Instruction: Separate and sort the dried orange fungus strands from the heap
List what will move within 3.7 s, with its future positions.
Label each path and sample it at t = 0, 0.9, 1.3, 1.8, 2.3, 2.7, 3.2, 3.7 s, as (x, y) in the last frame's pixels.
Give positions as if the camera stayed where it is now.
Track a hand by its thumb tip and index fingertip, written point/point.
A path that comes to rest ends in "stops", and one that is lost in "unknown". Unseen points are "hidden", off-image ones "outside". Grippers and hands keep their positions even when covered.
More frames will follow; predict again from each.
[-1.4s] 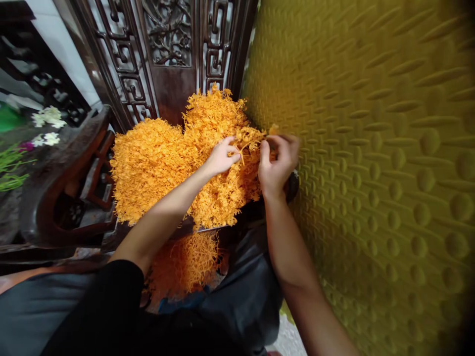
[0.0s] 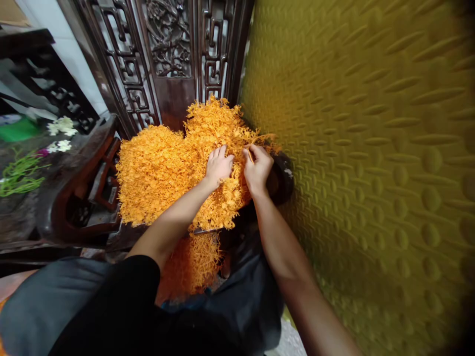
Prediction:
branched orange fungus strand: (256, 144) (254, 136) (258, 144) (219, 159) (168, 179) (126, 199) (121, 196) (146, 187)
left hand: (232, 162)/(234, 160) (233, 199)/(224, 171) (237, 201)/(225, 176) (233, 201)/(228, 177) (172, 190)/(174, 198) (125, 180)/(139, 183) (134, 187)/(143, 205) (140, 180)/(133, 200)
right hand: (246, 150)/(242, 149) (247, 147)/(247, 147) (250, 155)/(251, 154) unknown

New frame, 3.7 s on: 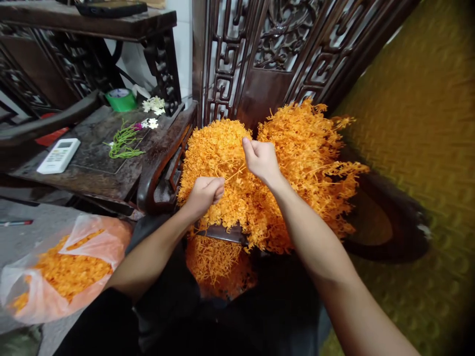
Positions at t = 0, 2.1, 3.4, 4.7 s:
branched orange fungus strand: (226, 186) (192, 201) (214, 194) (213, 190)
left hand: (227, 178)/(212, 195) (200, 171)/(191, 184) unknown
right hand: (241, 137)/(255, 159) (276, 135)/(269, 156) (229, 182)/(226, 171) (220, 188)/(228, 200)

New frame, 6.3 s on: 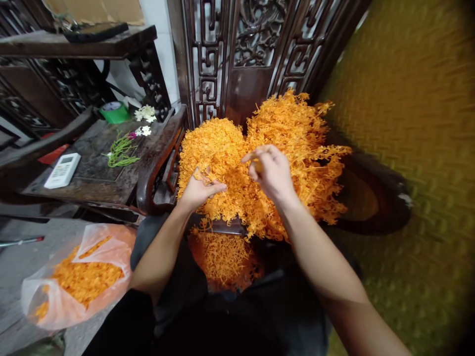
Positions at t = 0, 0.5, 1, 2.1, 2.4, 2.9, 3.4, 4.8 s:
branched orange fungus strand: (212, 188) (207, 202) (220, 196) (224, 198) (209, 219) (217, 208) (212, 200) (200, 186)
left hand: (230, 188)/(215, 180) (229, 200)/(221, 185) (231, 193)/(224, 195) (233, 195)/(226, 201) (224, 193)/(216, 203) (221, 187)/(215, 196) (215, 173)/(211, 186) (199, 173)/(199, 182)
right hand: (257, 146)/(257, 150) (250, 148)/(258, 156) (241, 166)/(239, 176) (230, 179)/(237, 183) (254, 156)/(261, 163) (234, 179)/(228, 175) unknown

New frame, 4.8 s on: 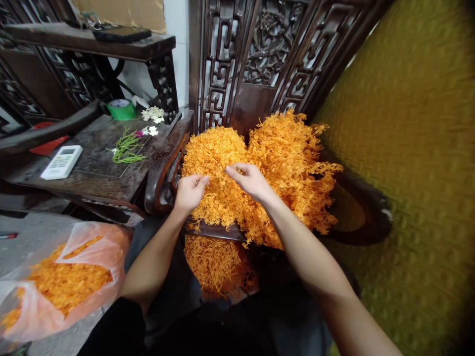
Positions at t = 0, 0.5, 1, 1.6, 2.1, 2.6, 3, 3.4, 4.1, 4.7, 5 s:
branched orange fungus strand: (206, 188) (207, 188) (207, 185) (201, 191) (208, 200) (202, 212) (199, 200) (208, 208) (218, 206) (219, 197) (218, 196)
left hand: (207, 175)/(205, 185) (208, 179)/(203, 191) (206, 179)/(202, 191) (203, 174)/(196, 189) (220, 187)/(210, 200) (222, 187)/(219, 198) (202, 169)/(205, 173) (198, 179)/(201, 165) (224, 190)/(224, 190) (226, 193)/(219, 188) (222, 192)/(214, 188)
right hand: (228, 163)/(232, 171) (214, 164)/(222, 172) (216, 167)/(225, 174) (207, 186)/(222, 192) (217, 185)/(211, 175) (222, 129)/(227, 137) (219, 137)/(224, 119) (202, 202)/(207, 206) (231, 204)/(217, 197) (235, 195)/(237, 178) (239, 191)/(241, 176)

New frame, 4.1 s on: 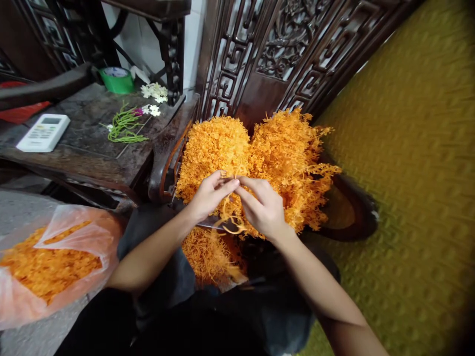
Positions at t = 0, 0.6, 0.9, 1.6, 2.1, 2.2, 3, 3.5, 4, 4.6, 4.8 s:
branched orange fungus strand: (230, 198) (229, 189) (229, 187) (220, 206) (221, 200) (221, 200) (218, 192) (213, 187) (212, 196) (212, 192) (215, 185)
left hand: (240, 181)/(236, 181) (240, 185)/(231, 179) (234, 184)/(225, 179) (222, 172)/(215, 177) (225, 175)/(217, 181) (226, 177)/(215, 183) (227, 181)/(213, 179) (226, 185)/(216, 180) (220, 183)/(205, 178) (225, 184)/(210, 179) (230, 188)/(213, 181)
right hand: (242, 197)/(231, 188) (248, 188)/(248, 170) (252, 184)/(253, 168) unknown

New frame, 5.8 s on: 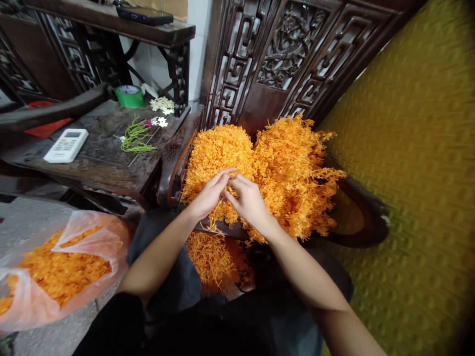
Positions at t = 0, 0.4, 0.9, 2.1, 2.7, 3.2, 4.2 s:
branched orange fungus strand: (221, 198) (217, 198) (205, 187) (227, 209) (228, 217) (230, 213) (235, 220)
left hand: (229, 177)/(236, 171) (223, 169)/(229, 174) (215, 163)/(222, 170) (239, 191)/(236, 216) (241, 215)/(229, 236) (236, 209)/(223, 224) (240, 228)/(229, 240)
right hand: (223, 190)/(218, 186) (218, 196)/(219, 181) (224, 203)/(222, 200) (235, 182)/(232, 175) (235, 181)/(226, 184) (240, 190)/(232, 175) (287, 127)/(270, 140)

